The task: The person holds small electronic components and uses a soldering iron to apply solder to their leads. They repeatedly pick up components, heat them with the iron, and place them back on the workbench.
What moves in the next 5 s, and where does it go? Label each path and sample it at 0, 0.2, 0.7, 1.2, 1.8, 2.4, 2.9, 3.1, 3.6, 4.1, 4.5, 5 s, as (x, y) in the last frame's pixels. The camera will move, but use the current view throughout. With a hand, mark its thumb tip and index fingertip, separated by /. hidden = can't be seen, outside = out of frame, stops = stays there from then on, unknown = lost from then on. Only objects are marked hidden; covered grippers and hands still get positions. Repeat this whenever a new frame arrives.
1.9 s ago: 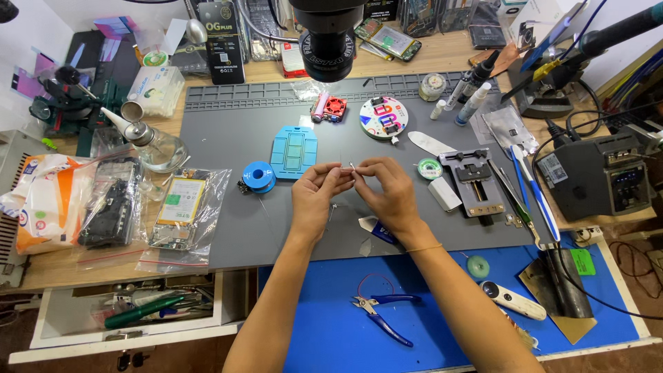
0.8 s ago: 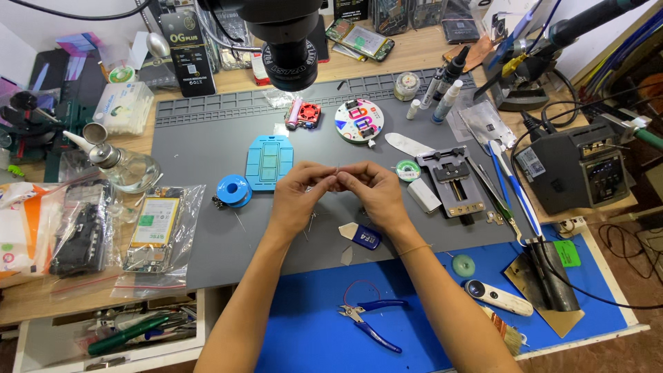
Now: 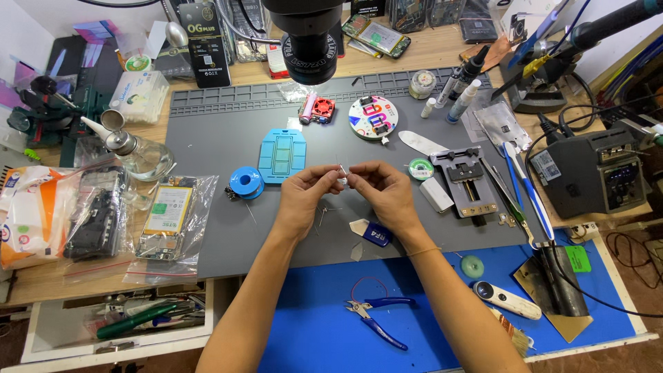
left hand: (336, 173)/(339, 166) (337, 174)/(339, 166) (340, 175)/(341, 166) (337, 174)/(336, 166) (336, 173)/(336, 166) (337, 174)/(336, 168) (343, 179)/(344, 169) (339, 180)/(344, 166) (345, 180)/(344, 172) (339, 176)/(339, 170) (341, 179)/(342, 172) (347, 182)/(346, 175)
right hand: (349, 178)/(353, 168) (346, 180)/(351, 156) (342, 184)/(351, 160) (341, 177)/(343, 169) (351, 175)/(351, 171) (349, 176)/(349, 172) (348, 176)/(348, 176) (353, 175)/(353, 174) (348, 177)/(349, 179) (349, 176)/(349, 175) (347, 180)/(349, 178) (351, 181)/(353, 182)

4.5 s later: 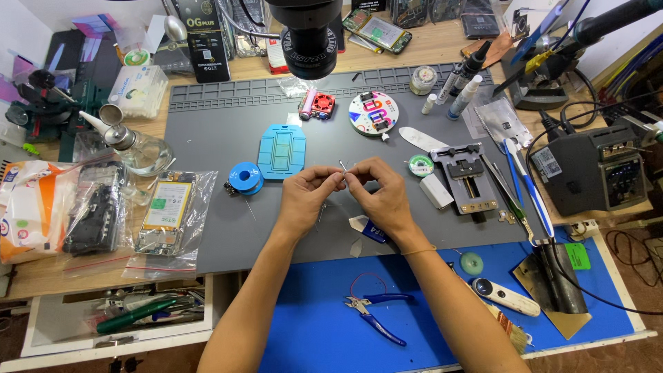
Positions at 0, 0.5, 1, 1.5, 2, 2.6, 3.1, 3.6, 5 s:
small component with thin wire leads: (344, 176) (348, 179) (343, 175) (315, 166) (339, 173) (274, 146) (265, 244) (280, 266) (282, 267)
left hand: (341, 175)/(342, 168) (347, 178)/(346, 172) (340, 174)/(341, 171) (315, 166)/(319, 166) (334, 172)/(336, 170) (271, 149)/(273, 146) (258, 246)/(257, 239) (270, 267)/(272, 261) (262, 263)/(264, 264)
right hand: (346, 176)/(348, 174) (350, 177)/(352, 178) (352, 173)/(351, 173) (359, 168)/(358, 167) (351, 173)/(350, 171) (375, 160)/(371, 159) (324, 249)/(322, 240) (299, 262)/(304, 263) (609, 225)/(613, 220)

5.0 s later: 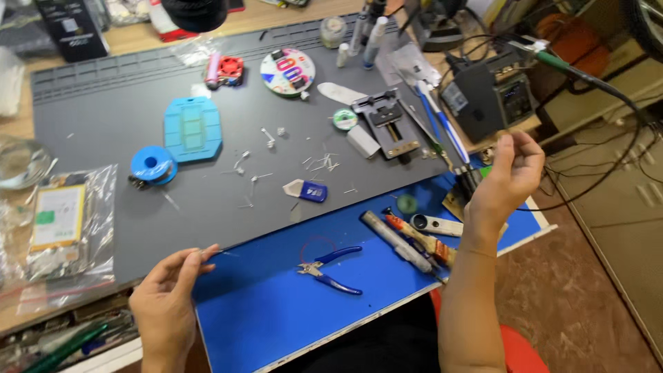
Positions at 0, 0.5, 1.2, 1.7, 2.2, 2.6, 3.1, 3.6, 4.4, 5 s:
soldering iron with green grip: (565, 66) (553, 62) (279, 253) (263, 260) stops
small component with thin wire leads: (220, 252) (207, 269) (234, 270) (236, 263) (238, 259) stops
left hand: (195, 253)/(199, 254) (195, 270)/(200, 269) (231, 274)/(231, 269) (233, 267)/(233, 263) (235, 264)/(234, 261) stops
right hand: (507, 138)/(509, 134) (554, 69)/(558, 62) (293, 255)/(301, 243) (279, 255)/(287, 254) (280, 254)/(286, 253) (279, 254)/(284, 253) stops

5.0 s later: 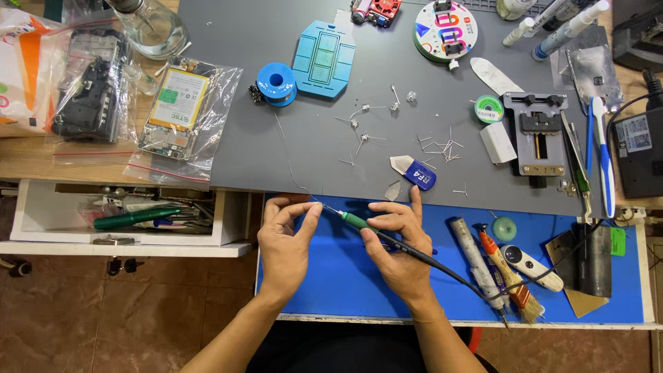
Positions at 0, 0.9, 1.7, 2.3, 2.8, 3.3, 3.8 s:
soldering iron with green grip: (367, 226) (365, 227) (365, 226) (376, 228) (411, 244) (410, 247) (424, 240)
small component with thin wire leads: (321, 206) (320, 205) (320, 204) (321, 208) (338, 228) (329, 225) (304, 206)
left hand: (318, 210)/(317, 206) (317, 209)/(315, 205) (316, 208)/(315, 204) (319, 212)/(318, 207) (331, 229)/(339, 229) (319, 226)/(327, 225) (292, 209)/(298, 205)
right hand: (362, 227)/(370, 226) (360, 227)/(368, 224) (359, 227)/(367, 224) (374, 228)/(380, 227) (418, 247)/(421, 243) (415, 256)/(417, 247) (426, 246)/(427, 242)

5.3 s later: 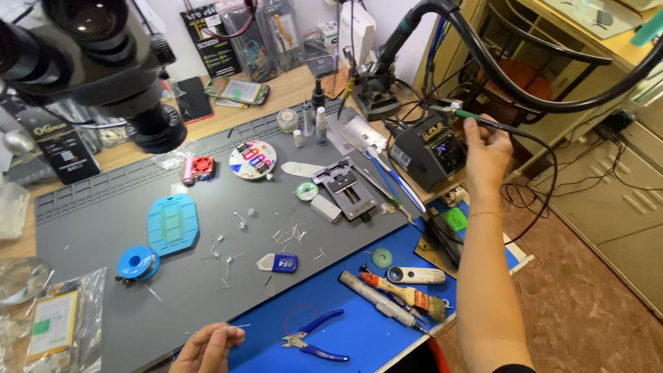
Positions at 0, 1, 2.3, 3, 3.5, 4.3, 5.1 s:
small component with thin wire leads: (230, 327) (221, 343) (178, 330) (205, 333) (205, 333) (215, 343) (211, 365)
small white component with wire leads: (229, 259) (229, 259) (226, 257) (196, 339) (197, 340) (201, 351) (214, 363)
left hand: (223, 332)/(226, 324) (217, 341)/(226, 335) (171, 338)/(181, 325) (198, 341)/(205, 328) (194, 338)/(209, 332) (205, 347)/(212, 342) (212, 364)/(218, 360)
right hand: (478, 122)/(482, 119) (228, 348)/(225, 340) (241, 256)/(243, 255) (210, 337)/(210, 339) (211, 339)/(212, 340) (215, 349)/(209, 342) (223, 366)/(211, 359)

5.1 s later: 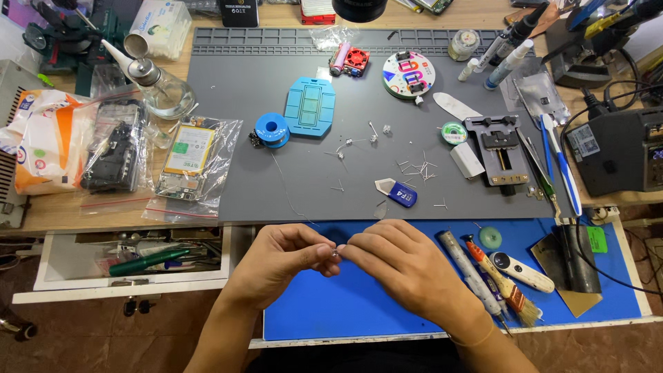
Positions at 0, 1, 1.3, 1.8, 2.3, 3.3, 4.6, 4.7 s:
small component with thin wire leads: (335, 252) (333, 247) (337, 245) (345, 252) (351, 252) (350, 248) (352, 240) (352, 239)
small white component with wire leads: (338, 252) (341, 249) (343, 249) (347, 256) (353, 256) (352, 252) hidden hidden
left hand: (328, 251)/(332, 250) (326, 248)/(330, 244) (329, 244)/(333, 240) (335, 259)/(339, 250) (344, 257)/(350, 247) (346, 258)/(353, 239) (348, 249)/(350, 238) (347, 248)/(349, 238)
right hand: (357, 260)/(345, 247) (351, 266)/(350, 256) (351, 259)/(350, 257) (354, 254)/(350, 252) (357, 252)/(363, 260) (360, 252)/(363, 255) (353, 244)/(359, 246) (352, 242)/(359, 244)

